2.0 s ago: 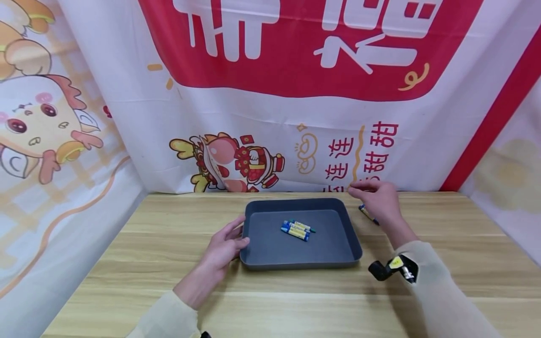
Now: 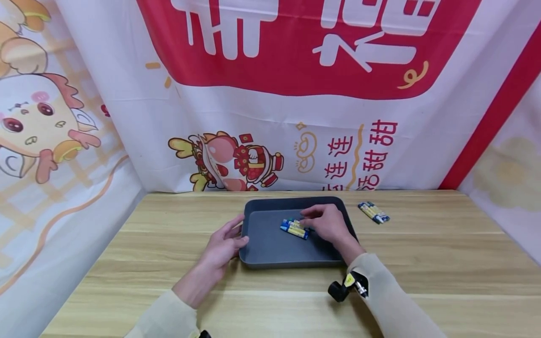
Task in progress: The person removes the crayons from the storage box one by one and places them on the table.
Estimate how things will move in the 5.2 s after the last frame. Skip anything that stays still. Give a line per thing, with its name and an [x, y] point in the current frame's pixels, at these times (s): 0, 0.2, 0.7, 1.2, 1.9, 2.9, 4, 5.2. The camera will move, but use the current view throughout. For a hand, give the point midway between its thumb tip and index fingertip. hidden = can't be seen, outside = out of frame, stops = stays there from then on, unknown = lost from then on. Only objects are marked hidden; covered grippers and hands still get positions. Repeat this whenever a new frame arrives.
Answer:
green crayon with yellow wrapper: [300, 224] [300, 224] [301, 224] [300, 224] [300, 218] [330, 200] [383, 196] [380, 208]
right hand: [297, 217] [297, 218] [296, 221] [295, 222] [296, 215] [326, 198] [378, 193] [377, 203]

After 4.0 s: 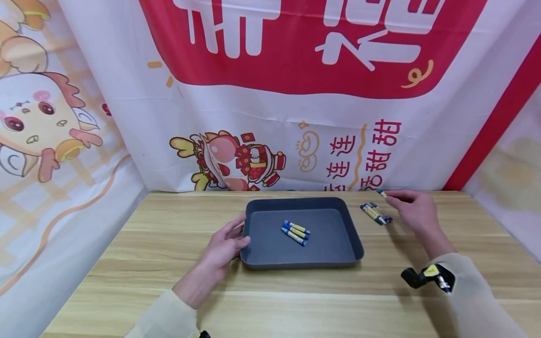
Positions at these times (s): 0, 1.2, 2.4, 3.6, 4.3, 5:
green crayon with yellow wrapper: [386, 196] [383, 209] stops
right hand: [381, 193] [380, 204] [383, 199] [332, 188] [305, 202] [295, 216]

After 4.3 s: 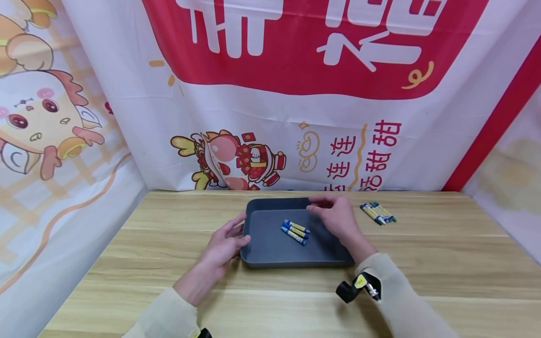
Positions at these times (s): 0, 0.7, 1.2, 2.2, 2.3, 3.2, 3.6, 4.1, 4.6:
dark teal crayon with yellow wrapper: [298, 226] [298, 226] [297, 226] [297, 226] [297, 226] [307, 213] [322, 204] [348, 198] [375, 198]
right hand: [305, 202] [295, 216] [292, 221] [291, 224] [291, 224] [303, 211] [319, 201] [344, 195] [369, 195]

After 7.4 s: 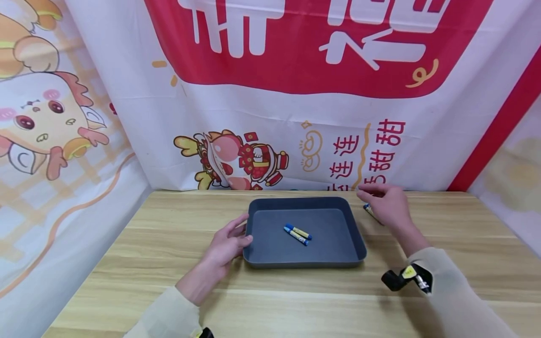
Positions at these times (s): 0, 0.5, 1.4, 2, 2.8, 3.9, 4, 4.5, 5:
blue crayon with yellow wrapper: [299, 232] [299, 232] [299, 232] [297, 231] [298, 231] [316, 210] [322, 206] [362, 195] [387, 196]
right hand: [354, 188] [337, 193] [305, 212] [295, 224] [294, 229] [311, 208] [319, 204] [357, 193] [382, 193]

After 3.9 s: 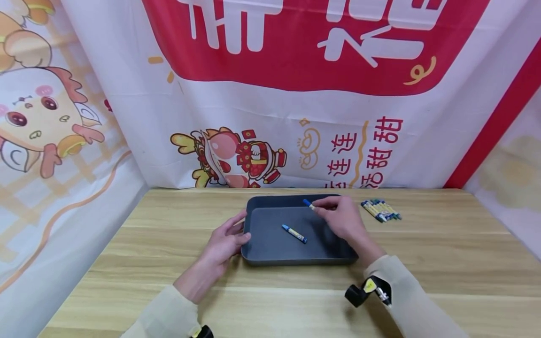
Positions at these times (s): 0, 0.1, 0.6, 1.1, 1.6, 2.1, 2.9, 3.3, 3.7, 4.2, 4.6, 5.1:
blue crayon with yellow wrapper: [314, 207] [320, 204] [359, 193] [384, 194] [393, 204] [394, 206] stops
right hand: [309, 206] [317, 202] [355, 190] [379, 191] [389, 201] [392, 203] [393, 205] [390, 199] [371, 190] [345, 186] [326, 192] [304, 205]

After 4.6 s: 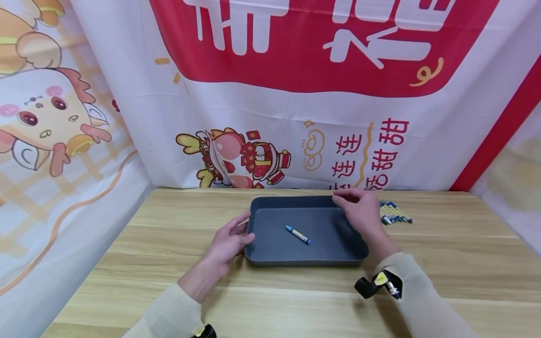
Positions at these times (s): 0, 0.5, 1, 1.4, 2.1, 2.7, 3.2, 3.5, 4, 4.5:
light blue crayon with yellow wrapper: [298, 235] [298, 235] [298, 235] [297, 233] [299, 229] [335, 206] [383, 193] [403, 195] [408, 206] [404, 209]
right hand: [330, 193] [308, 206] [295, 224] [293, 230] [296, 227] [331, 205] [379, 191] [399, 193] [405, 203] [401, 205]

